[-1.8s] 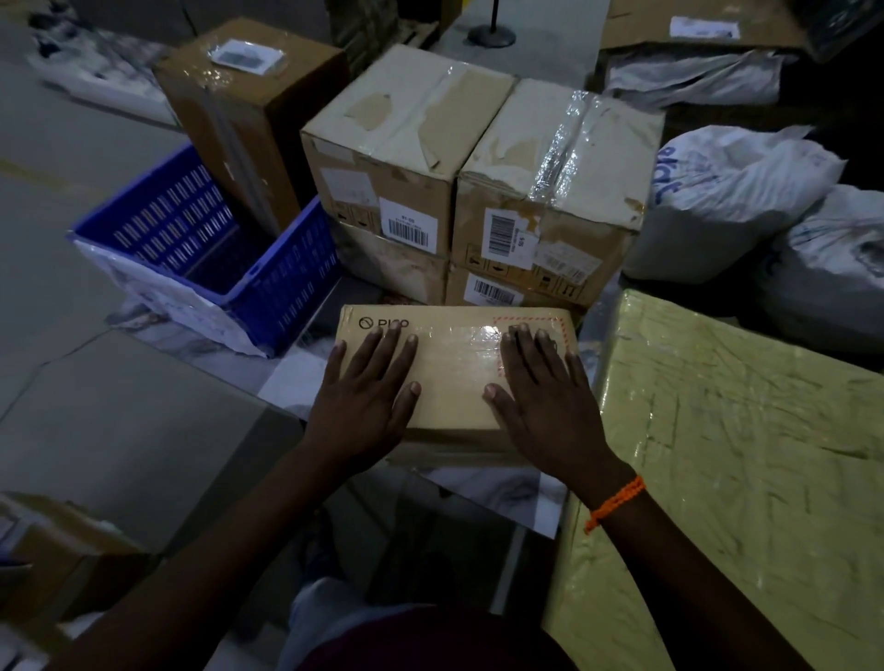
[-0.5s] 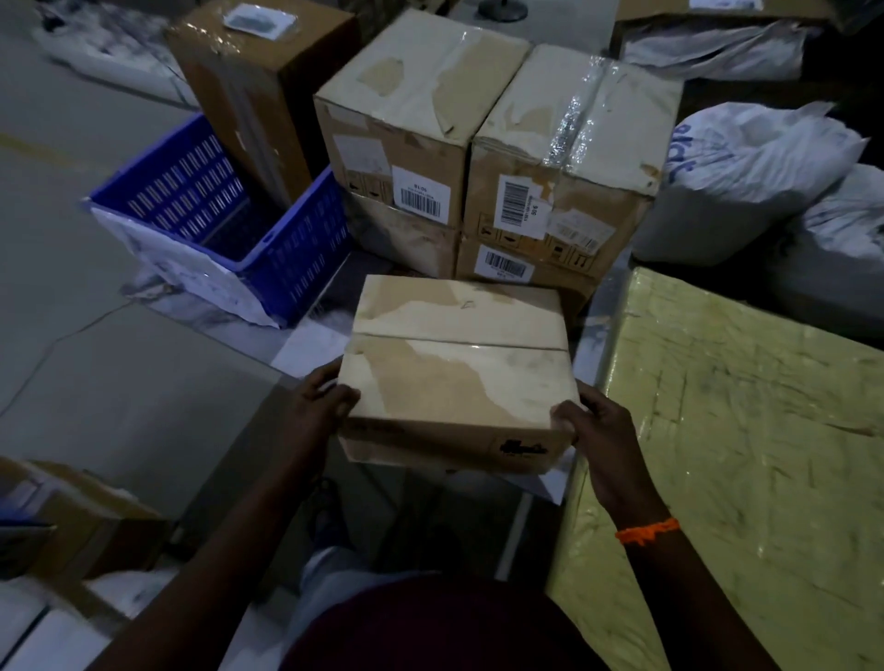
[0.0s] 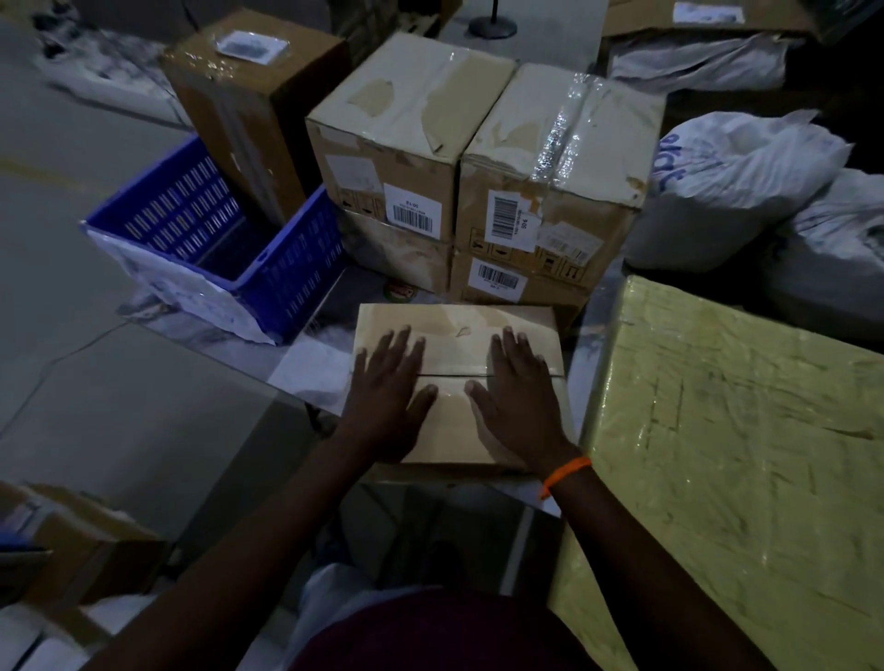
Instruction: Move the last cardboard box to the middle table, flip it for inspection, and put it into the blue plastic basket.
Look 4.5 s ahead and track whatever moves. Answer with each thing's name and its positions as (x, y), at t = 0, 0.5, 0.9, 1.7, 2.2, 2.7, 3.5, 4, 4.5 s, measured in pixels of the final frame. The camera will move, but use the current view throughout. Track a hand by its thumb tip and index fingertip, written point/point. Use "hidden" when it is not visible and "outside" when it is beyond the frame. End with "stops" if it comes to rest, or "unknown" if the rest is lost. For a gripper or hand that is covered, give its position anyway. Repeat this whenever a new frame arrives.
small PICO cardboard box with barcode label: (457, 390) (455, 391) (457, 387) (455, 394) (469, 375) (461, 370) (381, 331) (469, 357) (471, 361)
left hand: (432, 384)/(419, 336) (438, 397)/(425, 350) (425, 445)/(422, 401) (381, 342)/(372, 335) (309, 333)/(336, 344) (332, 345)/(338, 356) (289, 295)/(323, 275) (389, 341)/(384, 324) (454, 334)/(449, 286)
right hand: (473, 380)/(499, 344) (475, 385)/(492, 350) (497, 442)/(499, 407) (530, 354)/(536, 345) (613, 363)/(600, 376) (606, 376)/(577, 386) (477, 361)/(485, 340) (533, 350)/(564, 315) (485, 324)/(504, 289)

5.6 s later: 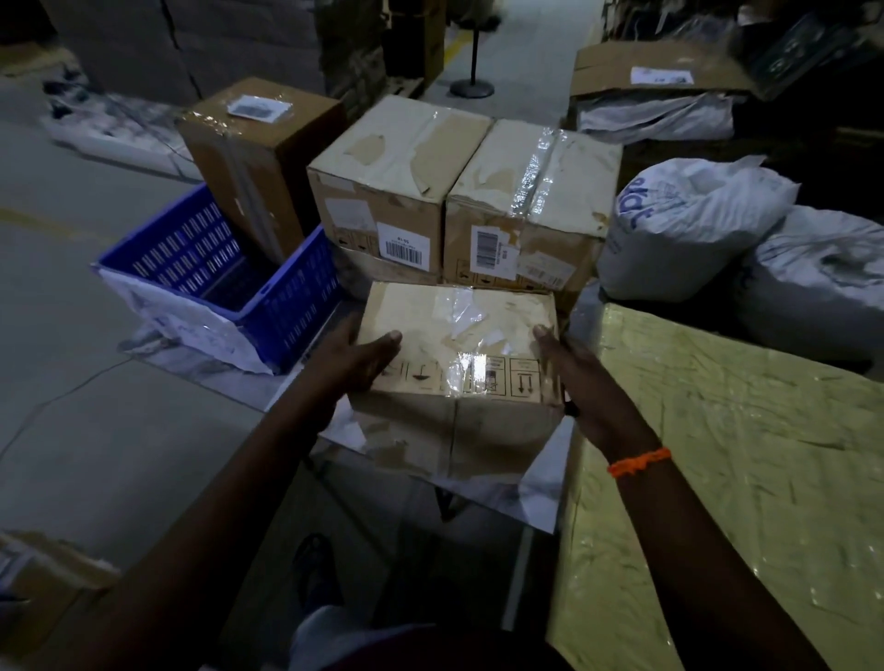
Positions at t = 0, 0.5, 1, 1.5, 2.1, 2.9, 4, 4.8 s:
small PICO cardboard box with barcode label: (459, 376) (401, 403) (417, 416) (418, 418) (414, 417) (411, 358) (414, 385) (381, 362)
left hand: (400, 336)/(388, 314) (257, 344)/(302, 354) (360, 474)/(339, 456) (400, 382)/(379, 346) (392, 388)/(337, 352) (297, 317)/(315, 328) (370, 396)/(371, 362) (325, 368)/(275, 331)
right hand: (533, 326)/(527, 326) (467, 337)/(470, 341) (490, 449)/(502, 419) (423, 370)/(442, 344) (440, 374)/(478, 341) (512, 321)/(498, 313) (452, 389)/(458, 356) (436, 397)/(472, 346)

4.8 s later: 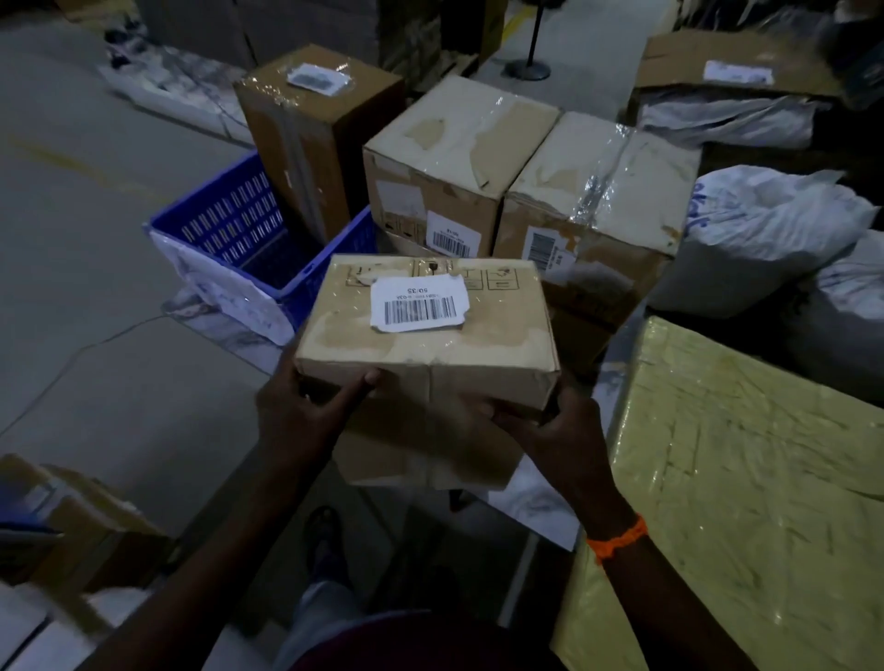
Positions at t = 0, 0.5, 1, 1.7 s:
small PICO cardboard box with barcode label: (428, 367) (286, 218) (146, 73) (246, 164)

